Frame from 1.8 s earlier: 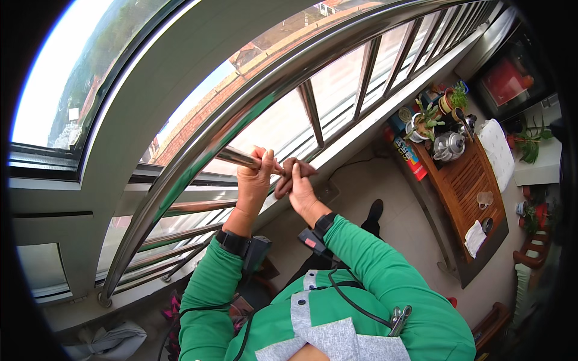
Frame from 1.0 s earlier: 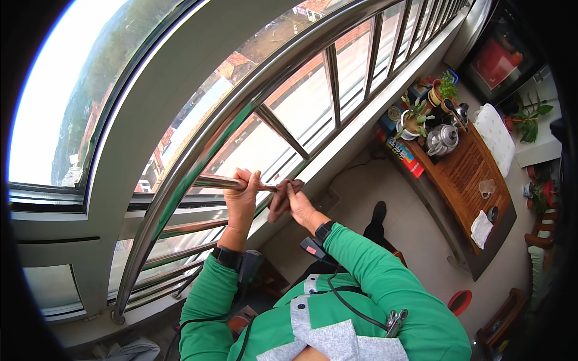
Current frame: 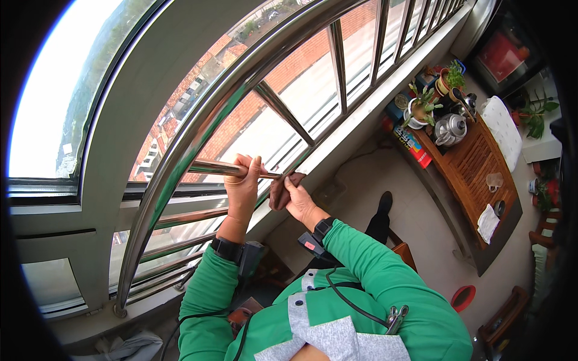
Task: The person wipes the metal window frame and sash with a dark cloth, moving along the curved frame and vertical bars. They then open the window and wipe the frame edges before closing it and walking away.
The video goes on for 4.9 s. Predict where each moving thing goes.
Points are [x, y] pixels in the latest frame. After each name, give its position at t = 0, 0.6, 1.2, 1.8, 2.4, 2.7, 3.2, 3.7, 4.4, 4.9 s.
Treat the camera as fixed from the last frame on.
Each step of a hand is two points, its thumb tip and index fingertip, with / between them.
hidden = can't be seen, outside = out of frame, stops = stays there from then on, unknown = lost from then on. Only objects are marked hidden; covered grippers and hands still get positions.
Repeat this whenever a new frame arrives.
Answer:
dark brown cloth: [281, 190] [284, 188] [291, 179] [295, 175] [317, 148] [346, 115] [312, 149] [355, 99] [337, 124] [377, 82]
left hand: [260, 158]/[254, 170] [259, 158]/[253, 170] [258, 158]/[253, 169] [257, 159]/[252, 169] [255, 160]/[250, 171] [255, 159]/[251, 170] [252, 162]/[247, 173] [246, 165]/[244, 178] [243, 166]/[241, 178] [236, 171]/[236, 185]
right hand: [286, 175]/[279, 175] [289, 174]/[283, 175] [297, 168]/[291, 169] [304, 158]/[294, 158] [325, 130]/[321, 128] [369, 98]/[359, 103] [323, 131]/[314, 132] [375, 85]/[372, 91] [344, 108]/[342, 111] [398, 68]/[384, 71]

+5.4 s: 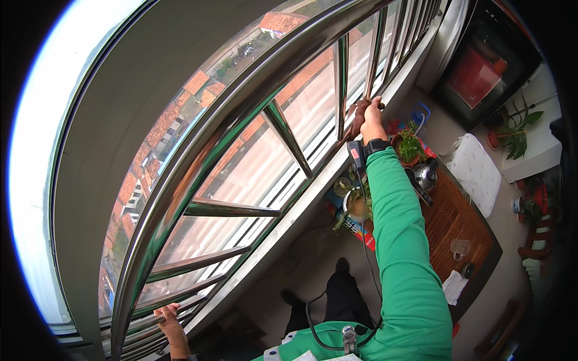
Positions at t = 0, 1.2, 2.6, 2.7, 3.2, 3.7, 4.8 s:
dark brown cloth: [359, 117] [303, 183] [396, 71] [393, 79] [338, 149] outside [246, 32]
left hand: [163, 305]/[167, 310] [190, 328]/[185, 324] [185, 216]/[153, 203] [186, 215]/[155, 199] [199, 202]/[184, 166] [222, 177]/[203, 149] [235, 137]/[212, 108]
right hand: [378, 96]/[367, 110] [328, 163]/[313, 163] [405, 57]/[398, 65] [404, 66]/[393, 69] [353, 126]/[339, 137] outside [240, 15]/[228, 36]

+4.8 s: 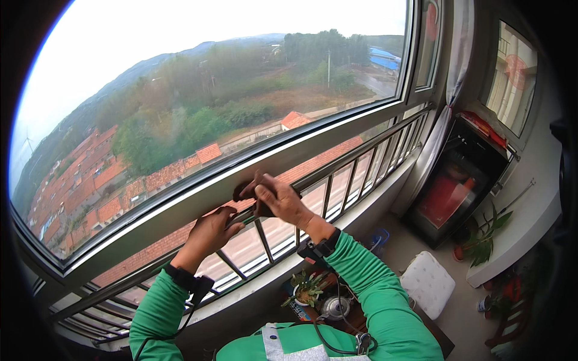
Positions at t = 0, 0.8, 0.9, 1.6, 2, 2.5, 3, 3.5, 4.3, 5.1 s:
dark brown cloth: [257, 193] [344, 202] [342, 212] [296, 222] [259, 233] [263, 242] [337, 220] [269, 194] [334, 177] [348, 169]
left hand: [241, 226]/[234, 210] [247, 226]/[239, 211] [246, 225]/[239, 210] [248, 230]/[246, 220] [251, 239]/[244, 231] [247, 230]/[239, 232] [250, 233]/[242, 235] [244, 226]/[243, 225] [243, 229]/[243, 226] [284, 220]/[291, 213]
right hand: [257, 190]/[251, 189] [369, 200]/[358, 190] [365, 213]/[353, 203] [311, 228]/[306, 211] [266, 241]/[264, 222] [293, 241]/[295, 227] [353, 219]/[359, 197] [259, 206]/[263, 191] [337, 180]/[334, 162] [357, 153]/[361, 159]

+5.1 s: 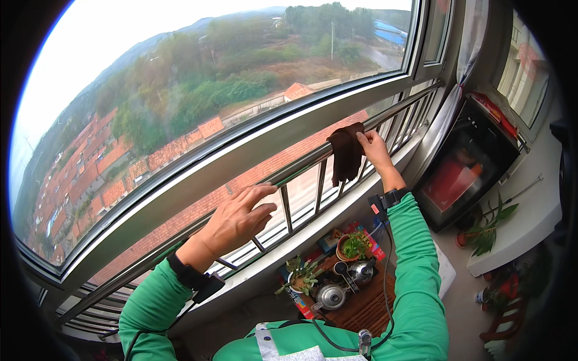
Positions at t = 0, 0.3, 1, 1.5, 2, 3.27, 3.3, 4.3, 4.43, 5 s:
dark brown cloth: [346, 150] [352, 150] [340, 145] [372, 131] [360, 141] [208, 230] [221, 221] [154, 265] [153, 264] [214, 229]
left hand: [265, 217]/[273, 209] [340, 158]/[346, 140] [316, 173]/[325, 152] [215, 233]/[209, 206] [208, 237]/[202, 221] [118, 281]/[115, 277] [119, 281]/[115, 276] [124, 274]/[118, 267] [128, 277]/[114, 263] [157, 281]/[151, 278]
right hand: [356, 132]/[361, 139] [353, 128]/[361, 134] [329, 156]/[331, 135] [369, 136]/[366, 117] [355, 147]/[344, 129] [193, 248]/[183, 230] [209, 239]/[199, 220] [132, 284]/[126, 266] [134, 283]/[123, 267] [212, 234]/[194, 214]

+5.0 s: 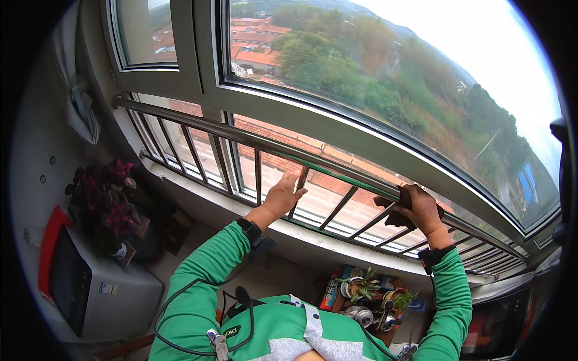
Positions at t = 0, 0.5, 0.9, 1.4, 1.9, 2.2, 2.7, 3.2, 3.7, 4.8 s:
dark brown cloth: [404, 208] [309, 178] [261, 156] [373, 195] [282, 164] [240, 147] [238, 148] [312, 178] [295, 169] [166, 125]
left hand: [304, 188]/[298, 180] [307, 189]/[305, 186] [310, 192]/[307, 187] [315, 190]/[309, 188] [306, 196]/[301, 191] [229, 196]/[230, 199] [223, 195]/[224, 199] [189, 218]/[191, 221] [207, 145]/[203, 145] [212, 153]/[215, 149]
right hand: [396, 209]/[404, 187] [289, 166]/[303, 150] [246, 152]/[256, 134] [366, 195]/[373, 173] [265, 155]/[277, 137] [224, 139]/[236, 124] [238, 151]/[231, 117] [318, 176]/[313, 145] [296, 169]/[293, 137] [160, 120]/[166, 106]

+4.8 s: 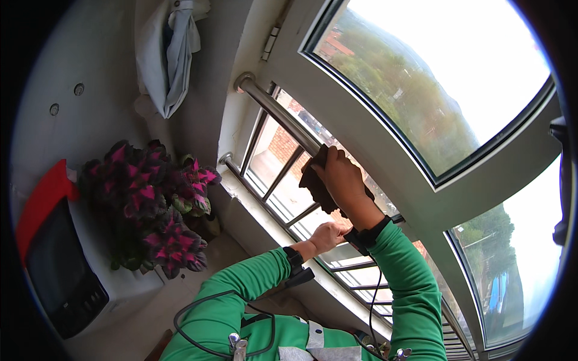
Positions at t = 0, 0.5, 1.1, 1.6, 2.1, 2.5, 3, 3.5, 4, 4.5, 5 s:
dark brown cloth: [322, 183] [276, 135] [257, 115] [321, 180] [397, 266] [376, 244] [302, 162] [314, 172] [326, 184] [256, 115] [310, 169]
left hand: [352, 239]/[352, 233] [352, 241]/[356, 235] [353, 238]/[354, 234] [354, 235]/[356, 228] [347, 235]/[349, 228] [348, 235]/[348, 228] [286, 193]/[286, 191] [294, 173]/[291, 172] [296, 174]/[292, 174] [293, 177]/[286, 180] [286, 171]/[281, 169]
right hand: [314, 168]/[331, 156] [266, 115]/[283, 104] [245, 95]/[264, 85] [317, 168]/[327, 142] [398, 263]/[413, 241] [376, 234]/[393, 214] [293, 143]/[312, 136] [314, 156]/[319, 134] [324, 170]/[335, 152] [245, 95]/[264, 85] [302, 157]/[316, 141]

